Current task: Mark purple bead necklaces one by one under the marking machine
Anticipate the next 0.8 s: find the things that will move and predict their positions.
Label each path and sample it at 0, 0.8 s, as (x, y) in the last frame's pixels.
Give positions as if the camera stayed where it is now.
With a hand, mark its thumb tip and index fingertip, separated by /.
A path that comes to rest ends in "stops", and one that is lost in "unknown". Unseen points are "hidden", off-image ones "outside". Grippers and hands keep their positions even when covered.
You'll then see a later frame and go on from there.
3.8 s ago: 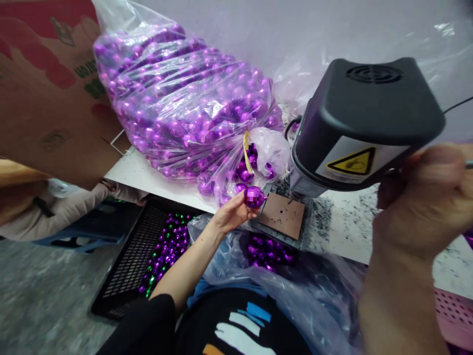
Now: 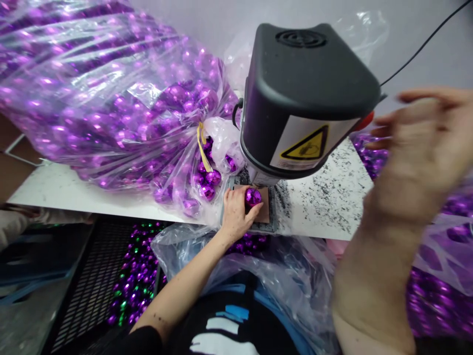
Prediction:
machine lever with red handle: (364, 120) (368, 192)
right hand: (401, 105)/(364, 111) (328, 173)/(332, 175)

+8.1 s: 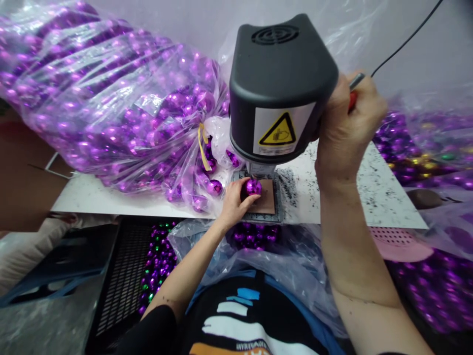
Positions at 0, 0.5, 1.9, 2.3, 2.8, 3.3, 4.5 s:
shiny purple faceted ball: (252, 187) (256, 191) (256, 191) (256, 191) (256, 192) (242, 236) hidden
machine lever with red handle: (353, 95) (355, 98) (319, 200) (306, 198) (365, 131) hidden hidden
left hand: (259, 194)/(251, 179) (264, 199)/(255, 181) (265, 201)/(256, 181) (265, 200)/(255, 181) (266, 201)/(256, 183) (245, 234)/(245, 229) (226, 198)/(224, 188)
right hand: (343, 70)/(335, 110) (343, 77)/(332, 113) (301, 186)/(297, 183) (295, 189)/(293, 183) (342, 117)/(322, 138) unknown

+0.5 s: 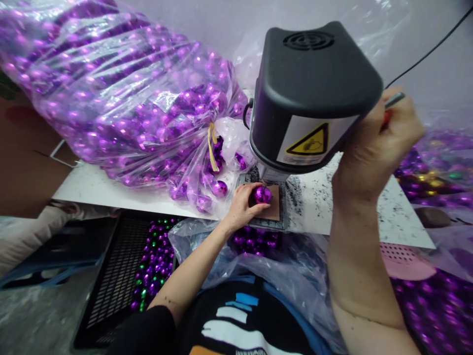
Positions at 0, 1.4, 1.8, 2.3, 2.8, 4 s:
shiny purple faceted ball: (262, 195) (263, 196) (262, 196) (262, 196) (245, 241) hidden
machine lever with red handle: (387, 111) (334, 212) (319, 209) (395, 147) hidden hidden
left hand: (270, 205)/(262, 186) (270, 206)/(262, 186) (271, 206)/(262, 186) (272, 207)/(263, 187) (250, 239)/(249, 234) (231, 200)/(230, 190)
right hand: (380, 89)/(356, 125) (315, 196)/(311, 193) (308, 198)/(305, 191) (373, 131)/(342, 149) unknown

